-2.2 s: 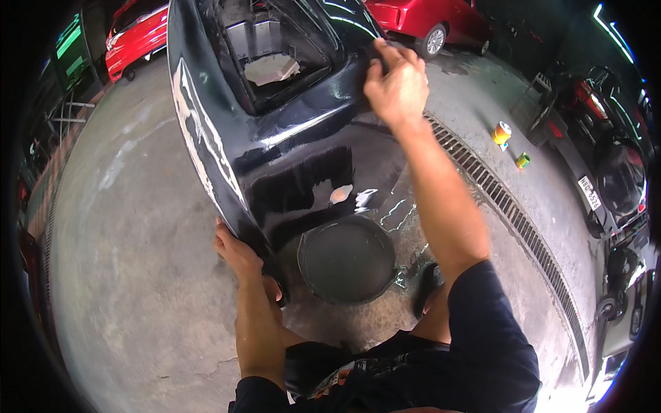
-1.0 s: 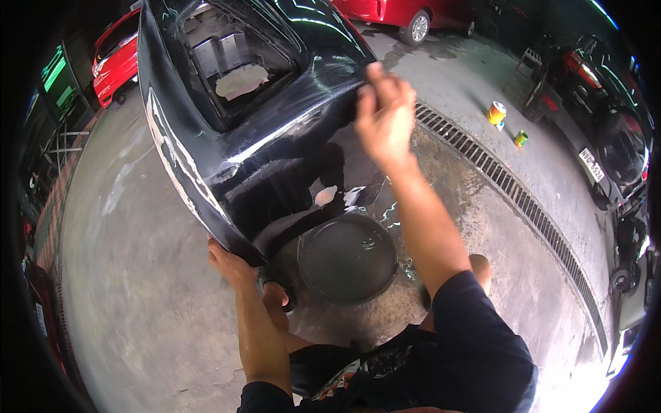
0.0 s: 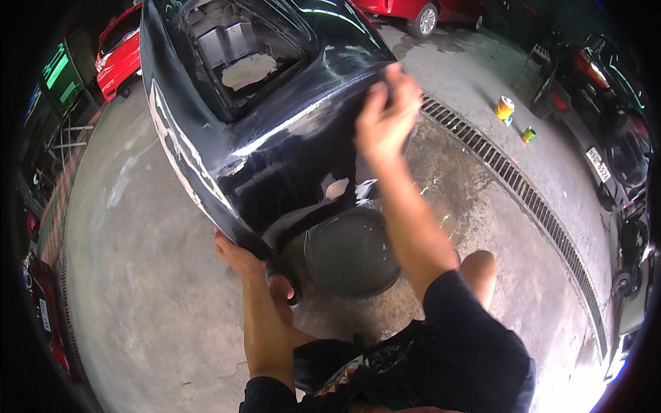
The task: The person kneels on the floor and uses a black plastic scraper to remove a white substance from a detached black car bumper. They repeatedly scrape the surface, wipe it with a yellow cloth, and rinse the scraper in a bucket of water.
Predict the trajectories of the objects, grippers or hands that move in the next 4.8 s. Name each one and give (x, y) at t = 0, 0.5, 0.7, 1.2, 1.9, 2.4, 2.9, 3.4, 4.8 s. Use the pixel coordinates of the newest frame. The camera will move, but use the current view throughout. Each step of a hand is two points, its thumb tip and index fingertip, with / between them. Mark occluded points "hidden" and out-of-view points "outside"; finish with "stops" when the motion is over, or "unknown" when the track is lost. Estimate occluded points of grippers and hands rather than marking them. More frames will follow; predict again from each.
black scraper block: (366, 88) (336, 109) (323, 119) (310, 117) (293, 115) (251, 118) (230, 99) (248, 190) (270, 240)
left hand: (214, 232)/(223, 215) (212, 233)/(221, 215) (210, 236)/(220, 219) (210, 236)/(220, 219) (217, 227)/(234, 216) (218, 225)/(238, 216) (220, 221)/(244, 224) (221, 220)/(246, 221) (222, 217)/(241, 215)
right hand: (374, 86)/(385, 65) (351, 109)/(361, 86) (316, 145)/(304, 124) (358, 98)/(355, 74) (294, 145)/(279, 119) (257, 146)/(234, 116) (239, 146)/(222, 120) (241, 202)/(222, 196) (272, 242)/(252, 252)

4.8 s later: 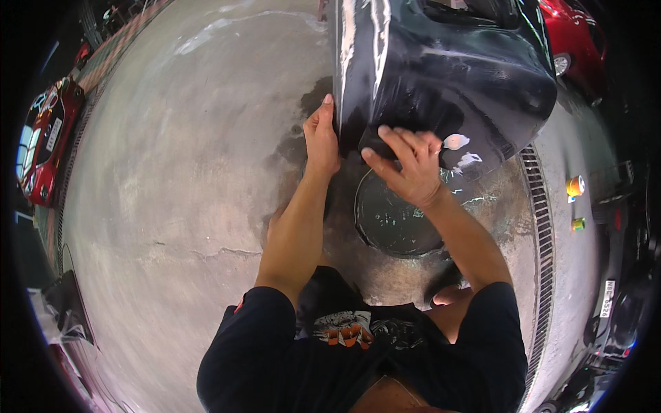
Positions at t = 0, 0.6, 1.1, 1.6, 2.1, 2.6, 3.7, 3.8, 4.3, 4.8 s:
black scraper block: (378, 142) (393, 59) (365, 103) (342, 165) (334, 162) (339, 159) (358, 123) (341, 164) (361, 167) (387, 94)
left hand: (325, 97)/(344, 106) (337, 117)/(346, 129) (338, 115)/(351, 125) (335, 115)/(351, 123) stops
right hand: (375, 146)/(356, 142) (386, 117)/(360, 98) (367, 115)/(342, 100) (351, 171)/(329, 160) (344, 166)/(317, 156) (350, 168)/(325, 160) (371, 134)/(346, 120) (357, 160)/(335, 148) (370, 171)/(347, 166) (391, 121)/(360, 107)

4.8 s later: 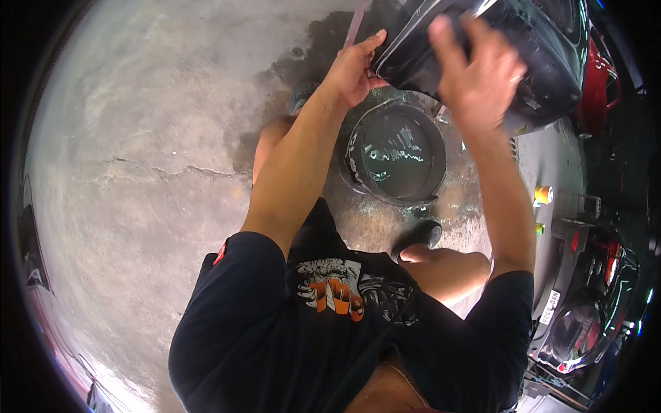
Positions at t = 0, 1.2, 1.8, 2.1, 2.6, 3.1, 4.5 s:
black scraper block: (458, 33) (460, 11) (424, 116) (415, 141) (406, 146) (399, 151) (425, 168)
left hand: (381, 32)/(395, 45) (380, 35)/(389, 47) (377, 34)/(390, 47) (357, 39)/(373, 54) (368, 152)/(370, 145) (361, 157)/(358, 150) (404, 124)/(409, 133)
right hand: (449, 57)/(429, 32) (450, 31)/(432, 5) (426, 67)/(408, 40) (416, 160)/(418, 140) (370, 165)/(373, 163) (399, 155)/(410, 151) (428, 162)/(436, 158)

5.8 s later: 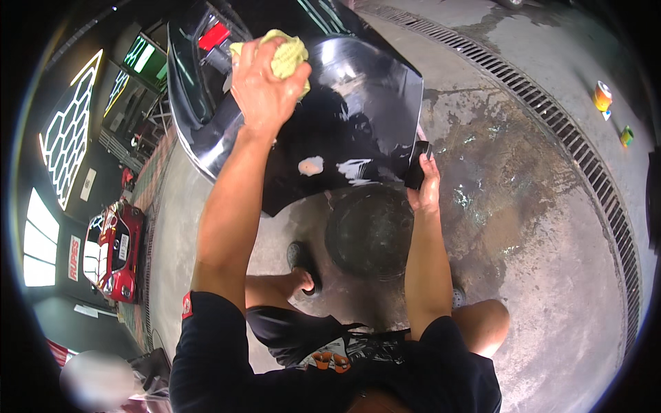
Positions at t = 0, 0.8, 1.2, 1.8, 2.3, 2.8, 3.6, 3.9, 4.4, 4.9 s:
black scraper block: (417, 164) (431, 166) (433, 162) (442, 159) (440, 159) (438, 161) (429, 186) (413, 193) (419, 192) (413, 195)
yellow cloth: (281, 58) (201, 139) (324, 16) (274, 158) (266, 157) (339, 156) (385, 246) (380, 249) stops
left hand: (301, 60)/(284, 37) (208, 129)/(199, 126) (303, 34)/(291, 20) (273, 175)/(261, 166) (270, 172)/(257, 159) (335, 172)/(330, 163) (376, 249)/(370, 231) (326, 188)/(310, 162) (331, 186)/(312, 158) unknown
right hand: (419, 155)/(417, 149) (437, 154)/(434, 150) (438, 150)/(436, 148) (448, 147)/(446, 145) (445, 148)/(442, 145) (445, 150)/(443, 148) (430, 173)/(440, 171) (411, 182)/(421, 178) (417, 182)/(430, 179) (410, 185)/(426, 179)

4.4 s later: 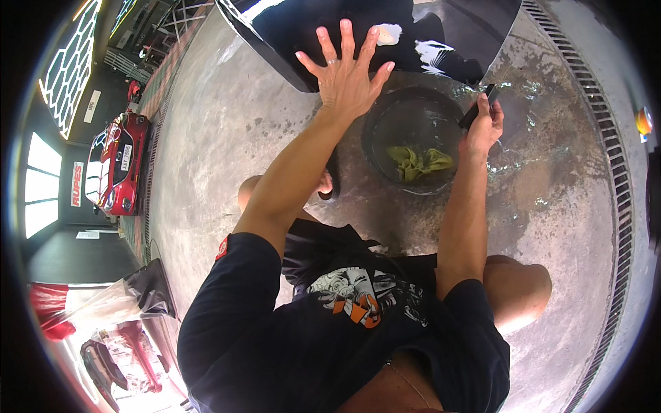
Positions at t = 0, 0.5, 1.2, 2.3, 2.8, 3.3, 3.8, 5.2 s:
black scraper block: (478, 107) (471, 108) (442, 111) (394, 121) (393, 124) (393, 125) (393, 105) (409, 52)
right hand: (481, 95)/(490, 98) (473, 96)/(486, 97) (444, 99)/(455, 93) (390, 132)/(392, 108) (387, 137)/(388, 116) (384, 140)/(389, 109) (395, 120)/(389, 91) (405, 59)/(389, 38)

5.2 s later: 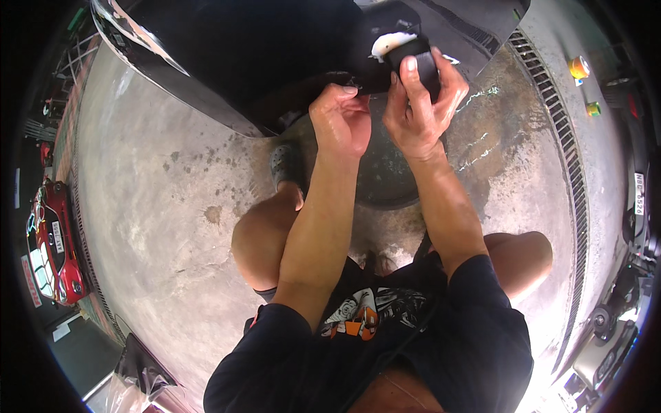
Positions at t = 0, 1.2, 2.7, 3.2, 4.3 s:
black scraper block: (415, 68) (412, 64) (412, 68) (413, 65) (409, 53)
left hand: (346, 88)/(346, 66) (350, 88)/(355, 69) (352, 92)/(356, 73) stops

